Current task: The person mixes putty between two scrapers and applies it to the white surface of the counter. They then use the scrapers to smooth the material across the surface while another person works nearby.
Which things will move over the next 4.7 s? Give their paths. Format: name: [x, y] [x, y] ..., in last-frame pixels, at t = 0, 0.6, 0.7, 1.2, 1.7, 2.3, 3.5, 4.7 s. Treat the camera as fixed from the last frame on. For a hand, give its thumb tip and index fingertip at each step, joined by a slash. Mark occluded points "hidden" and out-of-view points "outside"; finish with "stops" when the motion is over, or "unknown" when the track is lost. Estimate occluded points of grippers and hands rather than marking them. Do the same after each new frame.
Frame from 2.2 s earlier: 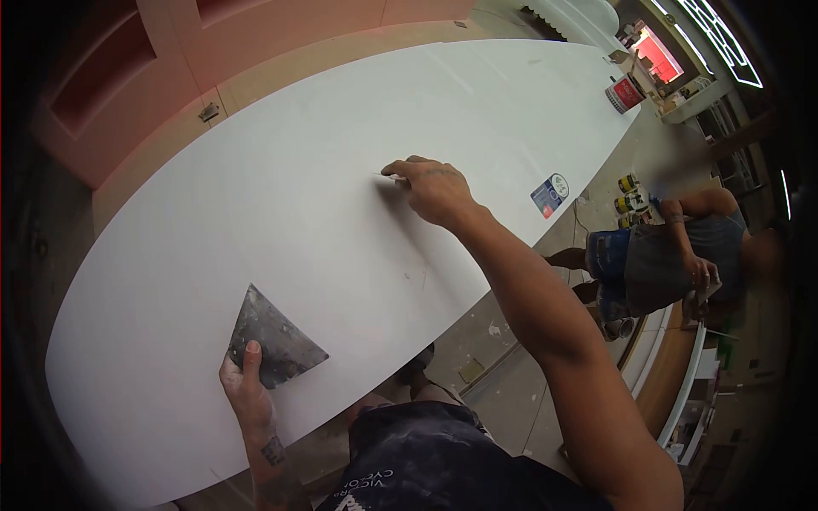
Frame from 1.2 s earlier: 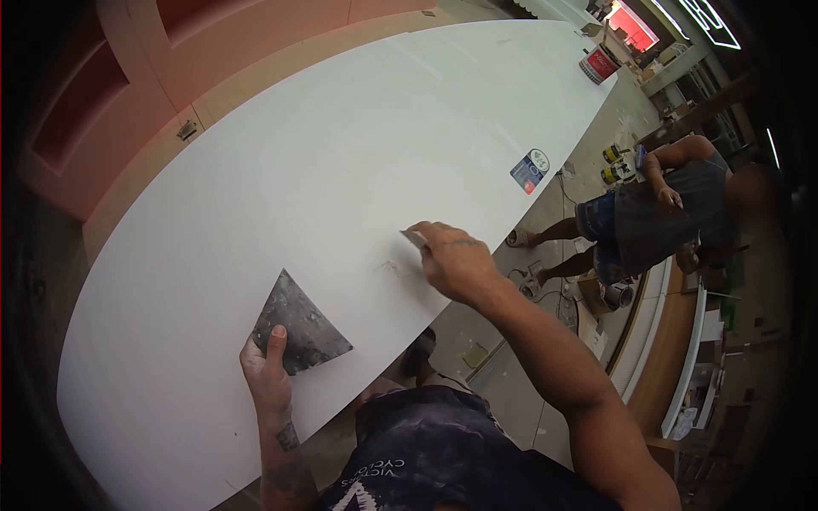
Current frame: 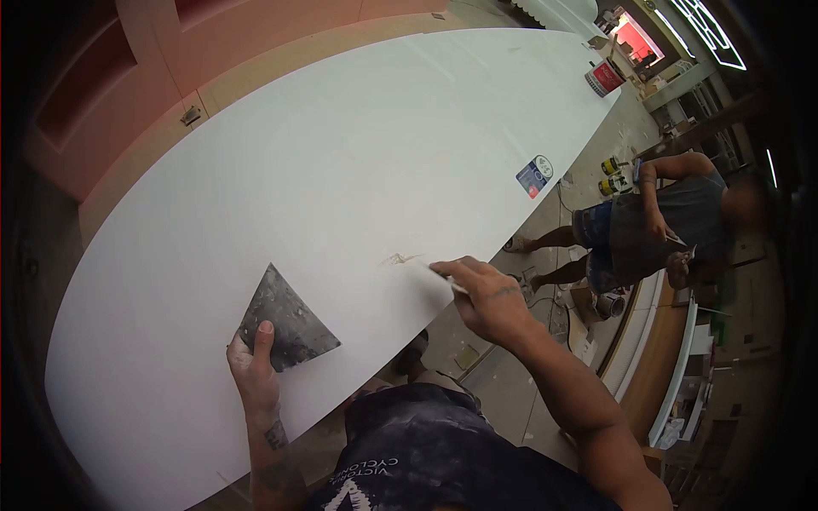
wide dark metal scraper: [286, 323] [285, 325] [285, 325] [284, 326] [286, 326] [286, 331] [294, 446] [370, 287]
small rectangular metal scraper with pale grip: [447, 280] [451, 267] [453, 277] [424, 270] [411, 274] [400, 301] [386, 440] [635, 250]
left hand: [265, 321]/[267, 305] [268, 324]/[260, 301] [268, 323]/[265, 303] [268, 321]/[271, 312] [268, 323]/[275, 319] [266, 325]/[278, 328] [269, 462]/[266, 437] [350, 277]/[341, 270]
right hand: [460, 290]/[441, 267] [456, 261]/[446, 254] [456, 269]/[447, 264] [422, 260]/[419, 257] [415, 267]/[410, 262] [405, 303]/[396, 283] [409, 432]/[391, 417] [641, 255]/[637, 250]

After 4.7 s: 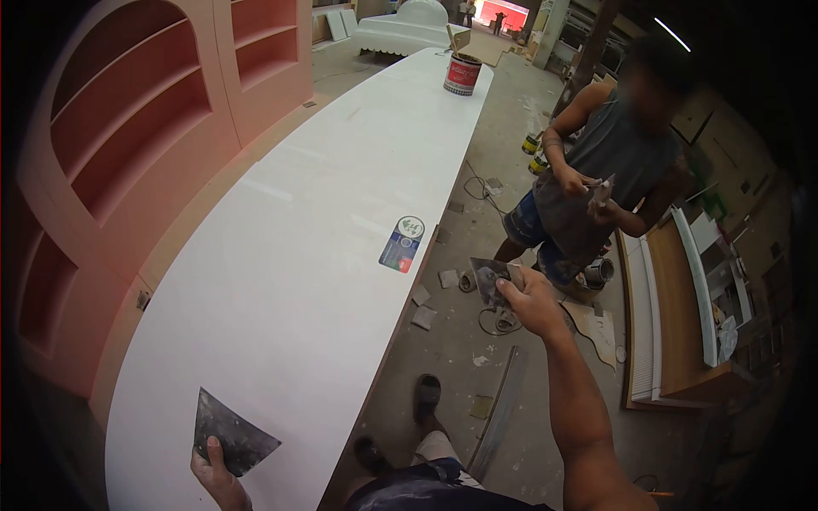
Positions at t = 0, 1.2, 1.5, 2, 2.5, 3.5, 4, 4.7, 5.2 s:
wide dark metal scraper: [231, 436] [318, 317] [276, 367] [227, 426] [251, 392] [300, 352] [360, 312] [434, 402] [517, 450]
small rectangular metal scraper with pale grip: [495, 281] [428, 183] [344, 201] [387, 199] [363, 323] [398, 245] [410, 344] [502, 392] [539, 440]
left hand: [209, 436]/[217, 429] [304, 311]/[300, 318] [258, 366]/[256, 367] [209, 427]/[212, 423] [235, 388]/[228, 384] [281, 349]/[281, 343] [343, 308]/[354, 298] [418, 397]/[425, 386] [522, 446]/[509, 441]
right hand: [501, 283]/[501, 276] [438, 186]/[431, 177] [356, 204]/[355, 204] [395, 207]/[394, 205] [383, 323]/[364, 323] [410, 250]/[395, 237] [411, 364]/[402, 339] [513, 404]/[504, 373] [531, 457]/[527, 429]

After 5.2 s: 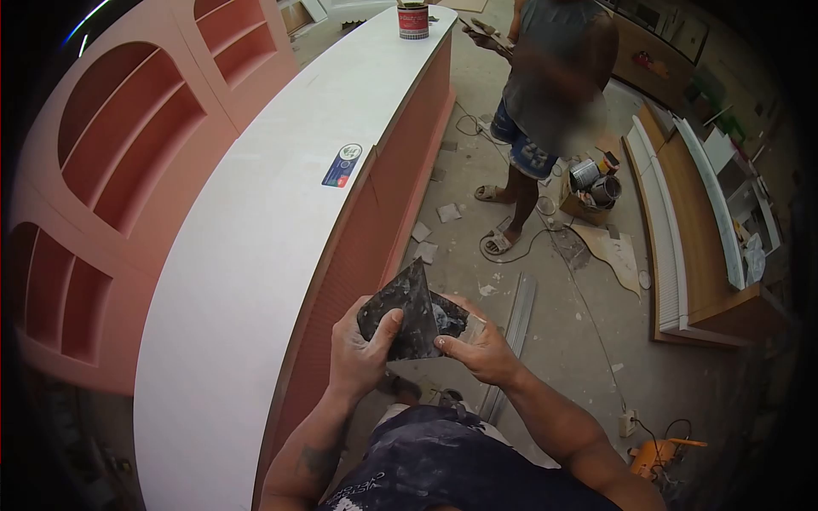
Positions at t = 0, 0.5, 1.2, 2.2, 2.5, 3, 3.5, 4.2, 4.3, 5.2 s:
wide dark metal scraper: [400, 318] [424, 379] [404, 418] [383, 405] [394, 406] [410, 419] [408, 443] [378, 424] [376, 419] [364, 435]
small rectangular metal scraper with pale grip: [449, 318] [470, 377] [485, 366] [462, 401] [460, 402] [456, 403] [444, 416] [456, 405] [440, 425] [474, 382]
left hand: [397, 308]/[395, 308] [421, 375]/[415, 369] [396, 417]/[399, 408] [371, 412]/[378, 398] [408, 419]/[392, 403] [435, 434]/[416, 416] [429, 445]/[416, 445] [361, 426]/[373, 418] [366, 418]/[371, 414] [361, 435]/[359, 432]
right hand: [438, 340]/[430, 301] [472, 390]/[450, 358] [495, 373]/[484, 350] [472, 398]/[459, 386] [469, 400]/[456, 389] [461, 403]/[447, 393] [445, 414]/[431, 412] [461, 418]/[444, 400] [462, 427]/[440, 415] [481, 391]/[465, 364]

